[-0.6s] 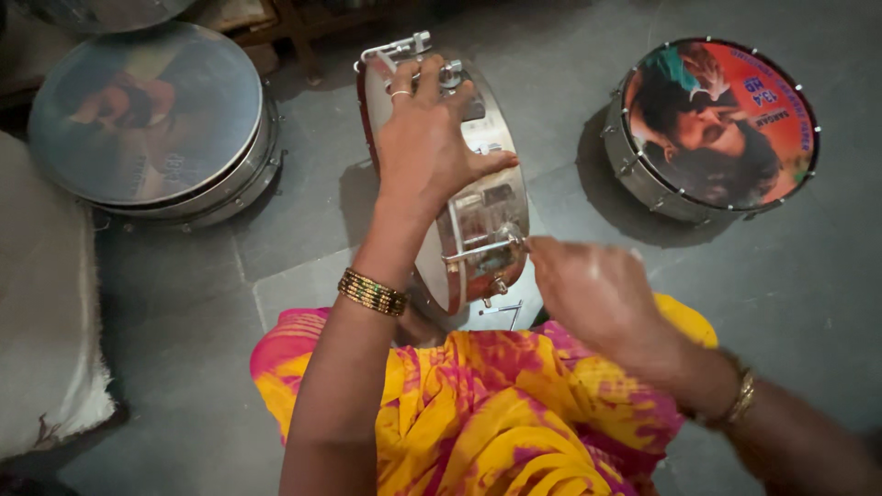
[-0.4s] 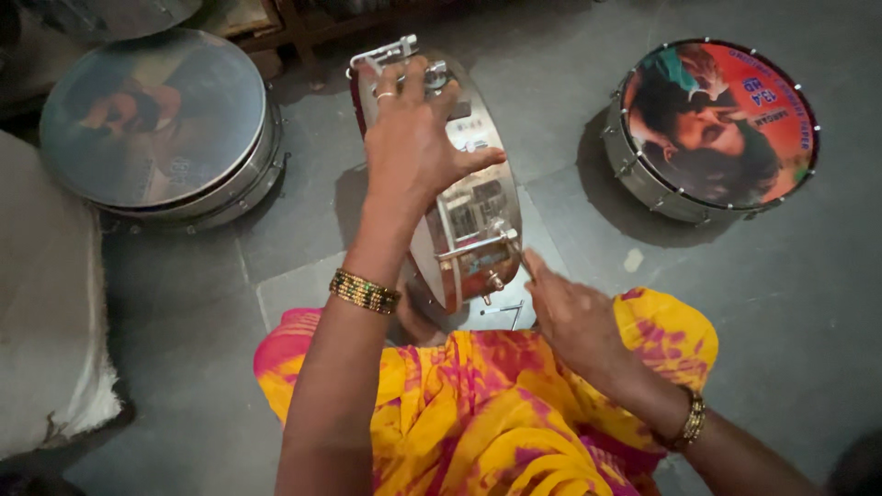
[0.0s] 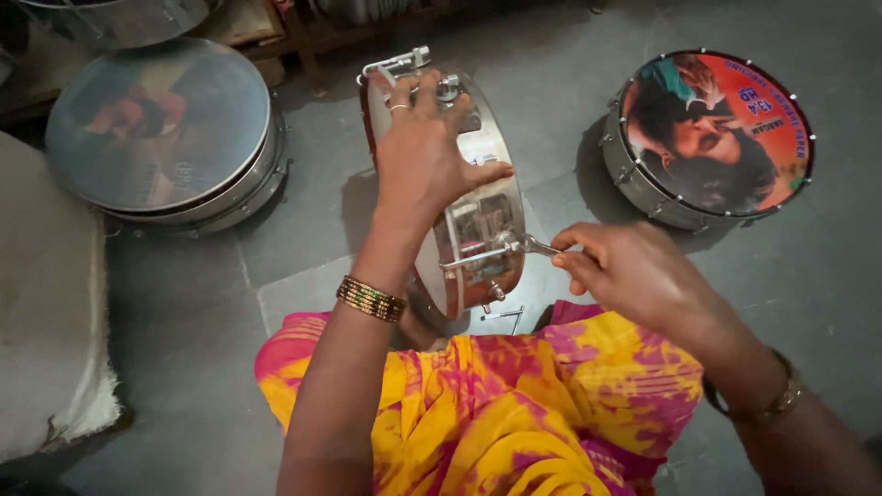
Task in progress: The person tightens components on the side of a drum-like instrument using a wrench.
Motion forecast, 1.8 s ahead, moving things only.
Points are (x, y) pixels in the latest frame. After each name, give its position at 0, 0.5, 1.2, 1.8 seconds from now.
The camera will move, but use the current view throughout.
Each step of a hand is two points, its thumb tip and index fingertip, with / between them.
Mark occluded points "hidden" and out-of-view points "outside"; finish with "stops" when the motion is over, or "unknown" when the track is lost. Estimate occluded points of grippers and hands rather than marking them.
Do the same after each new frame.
right hand: (552, 258)/(556, 248) (529, 234)/(540, 241) (538, 288)/(536, 259) (527, 260)/(519, 228)

